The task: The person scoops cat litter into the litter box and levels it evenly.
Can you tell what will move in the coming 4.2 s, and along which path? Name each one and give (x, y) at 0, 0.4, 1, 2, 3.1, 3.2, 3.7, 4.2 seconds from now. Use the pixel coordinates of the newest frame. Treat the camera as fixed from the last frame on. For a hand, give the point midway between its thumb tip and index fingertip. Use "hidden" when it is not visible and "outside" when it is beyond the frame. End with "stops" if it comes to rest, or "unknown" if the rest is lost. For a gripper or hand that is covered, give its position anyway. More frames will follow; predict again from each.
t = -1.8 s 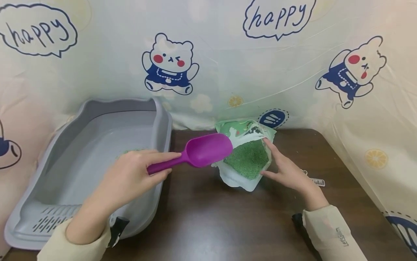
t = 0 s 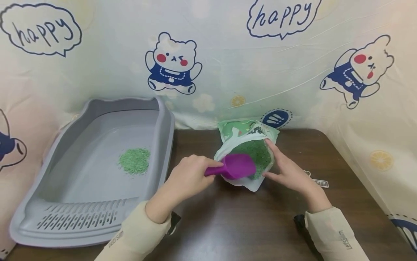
purple plastic scoop: (234, 167) (234, 166) (234, 164) (238, 160) (241, 156) (242, 155) (245, 154) (248, 152)
left hand: (211, 171) (212, 169) (212, 168) (218, 166) (226, 161) (227, 161) (231, 158) (233, 158)

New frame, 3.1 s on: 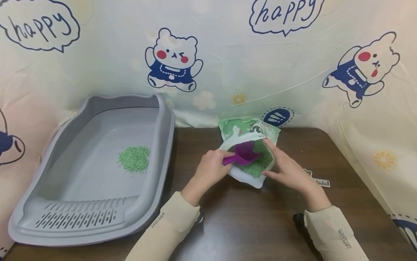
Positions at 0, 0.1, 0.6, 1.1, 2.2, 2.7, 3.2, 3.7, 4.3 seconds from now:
left hand: (226, 160) (227, 159) (231, 157) (234, 157) (222, 164) (218, 172) (214, 174) (213, 174) (205, 175)

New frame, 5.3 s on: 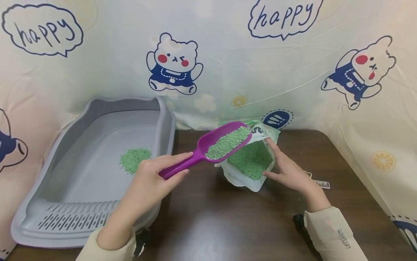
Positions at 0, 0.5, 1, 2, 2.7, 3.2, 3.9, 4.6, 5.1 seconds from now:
purple plastic scoop: (217, 146) (193, 138) (168, 136) (131, 141) (114, 140) (105, 141) (107, 145) (104, 153) (104, 156)
left hand: (184, 165) (160, 160) (136, 160) (97, 164) (80, 160) (73, 154) (79, 154) (73, 161) (73, 160)

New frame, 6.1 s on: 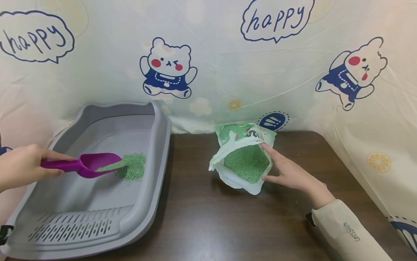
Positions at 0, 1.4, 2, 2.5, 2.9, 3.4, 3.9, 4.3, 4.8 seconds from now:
purple plastic scoop: (92, 165) (91, 137) (120, 128) (139, 122) (158, 122) (185, 123) (199, 134) (203, 137) (202, 146)
left hand: (61, 168) (53, 147) (84, 146) (109, 140) (132, 138) (162, 138) (181, 146) (188, 150) (187, 157)

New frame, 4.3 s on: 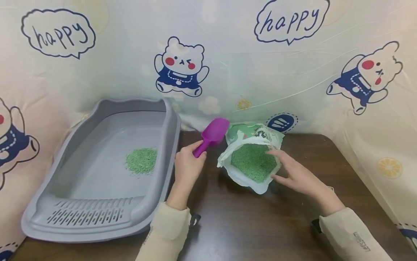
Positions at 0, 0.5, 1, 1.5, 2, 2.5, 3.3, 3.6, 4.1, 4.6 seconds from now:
purple plastic scoop: (213, 134) (211, 142) (210, 146) (210, 148) stops
green and white cat litter bag: (252, 157) (252, 157) (252, 157) (252, 157) (253, 155) (253, 154) (255, 154) (254, 151) (255, 148) (254, 147)
left hand: (197, 146) (196, 153) (195, 156) (198, 158) (216, 163) (214, 161) (223, 169) (216, 167) (212, 162) (210, 157)
right hand: (264, 165) (270, 170) (273, 173) (275, 174) (282, 171) (284, 167) (291, 163) (291, 162) (295, 162) (292, 158)

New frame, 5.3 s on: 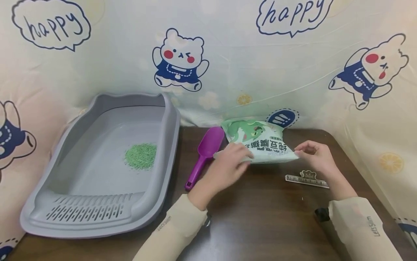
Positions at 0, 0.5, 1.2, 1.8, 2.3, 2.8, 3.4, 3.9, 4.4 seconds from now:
left hand: (244, 158) (262, 163) (254, 158) (252, 160) (241, 160) (230, 156) (225, 153) stops
right hand: (291, 151) (291, 152) (292, 152) (269, 163) (275, 163) (285, 158) (288, 155) (301, 169) (299, 176)

